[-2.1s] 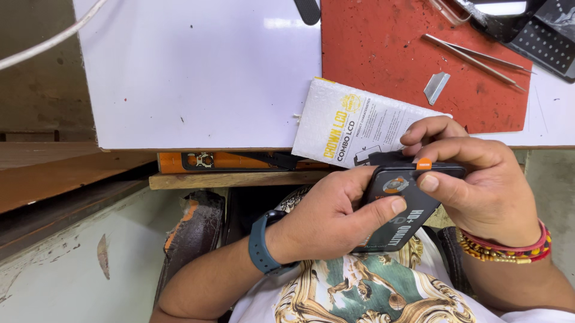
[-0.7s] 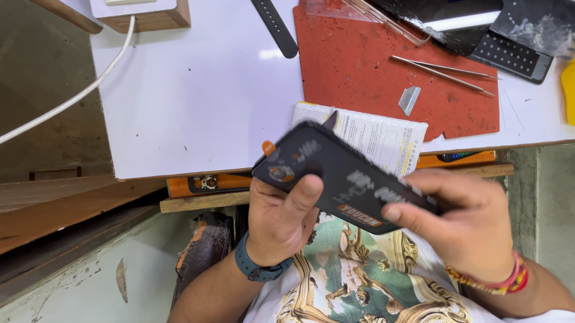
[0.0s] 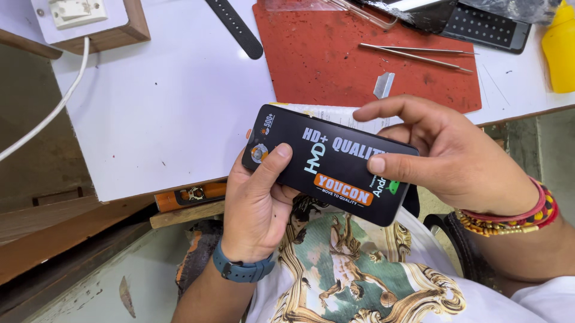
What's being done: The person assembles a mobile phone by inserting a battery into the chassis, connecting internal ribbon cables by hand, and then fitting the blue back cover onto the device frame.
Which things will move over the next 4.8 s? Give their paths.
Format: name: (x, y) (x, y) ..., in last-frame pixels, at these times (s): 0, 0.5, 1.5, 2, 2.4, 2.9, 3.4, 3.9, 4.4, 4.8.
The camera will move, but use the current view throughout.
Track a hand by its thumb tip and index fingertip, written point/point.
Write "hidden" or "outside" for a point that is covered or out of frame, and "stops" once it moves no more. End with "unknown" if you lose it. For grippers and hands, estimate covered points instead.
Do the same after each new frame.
black phone with printed screen film: (329, 164) (335, 178) (350, 142) (371, 177) (374, 217) (355, 182) (349, 171) (358, 172) (358, 177) (354, 177)
left hand: (281, 149)/(284, 133) (281, 149)/(293, 135) (304, 184)/(242, 113) (255, 208)/(310, 158) (332, 227)/(387, 189) (341, 223)/(348, 159) (347, 224)/(339, 136) (350, 240)/(346, 148) (349, 242)/(343, 146) (349, 248)/(339, 152)
right hand: (377, 166)/(359, 125) (410, 183)/(367, 170) (423, 126)/(409, 114) (428, 147)/(414, 124) (390, 174)/(369, 136) (381, 190)/(383, 120) (354, 248)/(358, 160) (358, 252)/(362, 165) (362, 246)/(363, 167) (361, 250)/(367, 172)

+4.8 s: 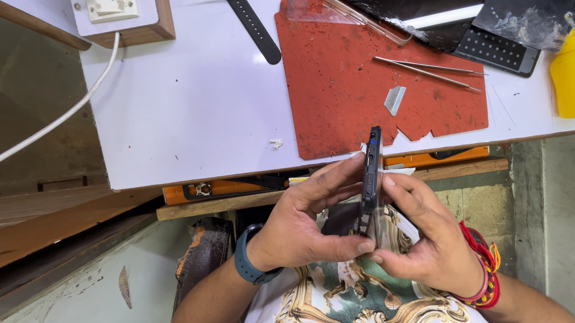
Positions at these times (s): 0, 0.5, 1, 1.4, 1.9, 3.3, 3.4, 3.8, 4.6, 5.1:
black phone with printed screen film: (372, 184) (375, 187) (373, 186) (348, 204) (348, 210) (356, 190) (356, 193) (354, 223) (397, 272) (365, 227)
left hand: (365, 251)/(359, 159) (365, 254)/(363, 169) (362, 244)/(362, 170) (338, 230)/(339, 176) (342, 222)/(351, 170) (287, 186)/(315, 152) (287, 190)/(319, 155) (336, 246)/(355, 195) (376, 292)/(398, 241) (340, 223)/(353, 186)
right hand: (372, 257)/(385, 180) (372, 259)/(384, 188) (366, 243)/(385, 182) (351, 231)/(366, 189) (352, 231)/(371, 196) (399, 211)/(396, 180) (398, 211)/(390, 185) (390, 223)/(384, 198) (388, 241)/(376, 216) (393, 235)/(385, 211)

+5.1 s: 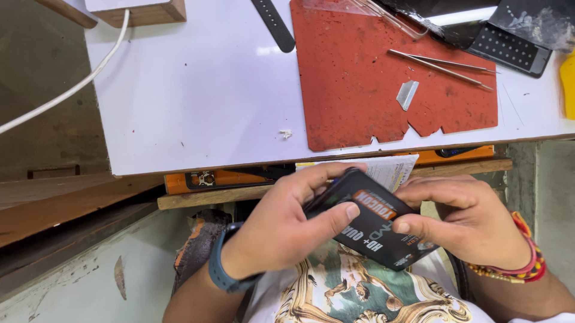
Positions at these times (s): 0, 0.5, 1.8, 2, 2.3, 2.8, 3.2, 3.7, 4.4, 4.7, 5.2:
black phone with printed screen film: (376, 220) (379, 201) (392, 215) (393, 205) (402, 204) (399, 216) (399, 227) (395, 226) (382, 217) (383, 216) (412, 215)
left hand: (355, 214)/(367, 178) (352, 200)/(358, 184) (366, 232)/(368, 213) (361, 223)/(366, 206) (367, 224)/(372, 205) (383, 233)/(377, 187) (382, 239)/(384, 213) (380, 238)/(387, 211) (370, 208)/(372, 192) (377, 212)/(373, 182) (397, 239)/(393, 222)
right hand: (401, 229)/(394, 206) (418, 208)/(423, 157) (414, 212)/(424, 166) (417, 217)/(423, 173) (410, 223)/(417, 191) (401, 233)/(398, 198) (410, 244)/(402, 209) (415, 233)/(405, 216) (402, 204)/(398, 190) (407, 202)/(404, 187) (444, 207)/(439, 193)

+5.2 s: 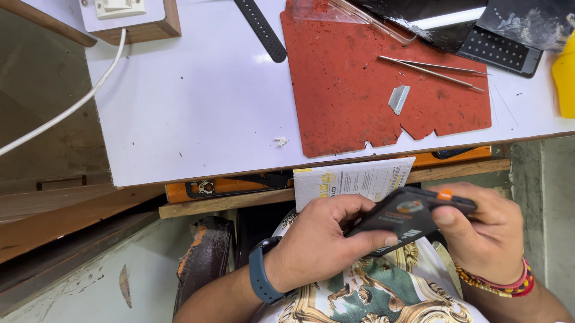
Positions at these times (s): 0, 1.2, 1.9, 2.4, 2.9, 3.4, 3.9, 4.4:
black phone with printed screen film: (406, 219) (420, 281) (419, 287) (420, 279) (420, 279) (422, 243) (419, 228) (396, 204)
left hand: (391, 244)/(387, 226) (345, 256)/(379, 250) (368, 266)/(386, 257) (371, 244)/(389, 238) (337, 182)/(343, 175) (395, 271)/(398, 228) (391, 247)/(399, 228) (378, 221)/(381, 212)
right hand: (438, 210)/(433, 196) (479, 282)/(447, 261) (476, 305)/(448, 273) (479, 286)/(448, 260) (479, 279)/(456, 263) (478, 249)/(445, 226) (464, 231)/(442, 211) (410, 204)/(414, 175)

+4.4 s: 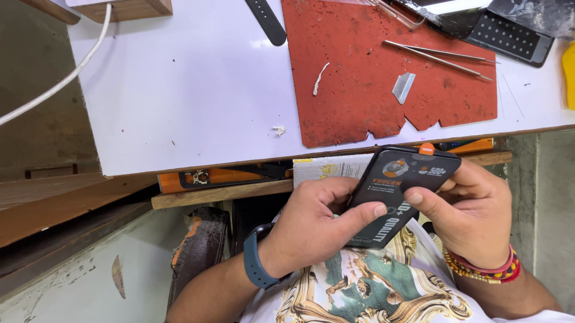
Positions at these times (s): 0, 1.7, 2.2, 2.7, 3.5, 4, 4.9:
black phone with printed screen film: (397, 194) (349, 169) (330, 159) (317, 155) (295, 144) (282, 143) (394, 185)
left hand: (379, 211)/(382, 202) (356, 175)/(361, 161) (337, 163)/(341, 150) (322, 158)/(326, 144) (304, 148)/(306, 135) (285, 151)/(285, 133) (324, 211)/(308, 122)
right hand: (411, 194)/(416, 164) (382, 188)/(371, 159) outside outside (505, 296)/(530, 244) (526, 273)/outside (426, 195)/(431, 155)

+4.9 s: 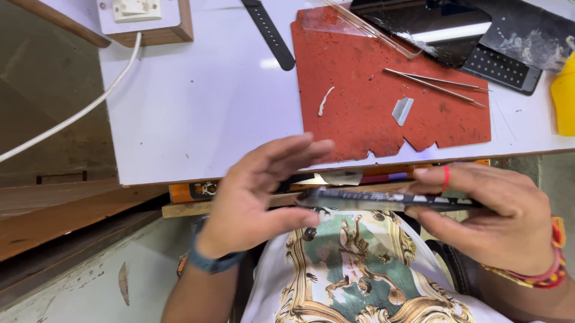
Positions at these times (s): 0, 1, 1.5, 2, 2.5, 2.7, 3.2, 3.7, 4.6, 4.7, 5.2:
black phone with printed screen film: (391, 199) (343, 205) (385, 242) (326, 172) (345, 178) (360, 199) (369, 224) (367, 184) (273, 147) (267, 145) (228, 145)
white Crown LCD packaging sleeve: (375, 206) (375, 206) (375, 206) (375, 206) (375, 206) (375, 206) (375, 206) (375, 206) (375, 206) (375, 206) (388, 180)
red rubber band: (446, 178) (446, 187) (375, 221) (359, 185) (381, 186) (412, 199) (362, 223) (385, 194) (299, 167) (293, 164) (270, 169)
left hand: (324, 221)/(311, 140) (330, 216)/(329, 205) (370, 252)/(357, 252) (306, 182)/(314, 168) (333, 194)/(334, 178) (332, 215)/(347, 197) (348, 236)/(338, 235) (304, 159)/(297, 114) (273, 160)/(269, 142) (267, 160)/(264, 142) (239, 169)/(225, 141)
right hand: (421, 210)/(425, 172) (421, 203)/(430, 164) (394, 262)/(363, 217) (445, 215)/(424, 217) (493, 153)/(455, 108) (388, 243)/(377, 169) (377, 241)/(369, 217) (398, 202)/(390, 180) (382, 221)/(376, 199) (384, 221)/(375, 196) (433, 174)/(441, 168)

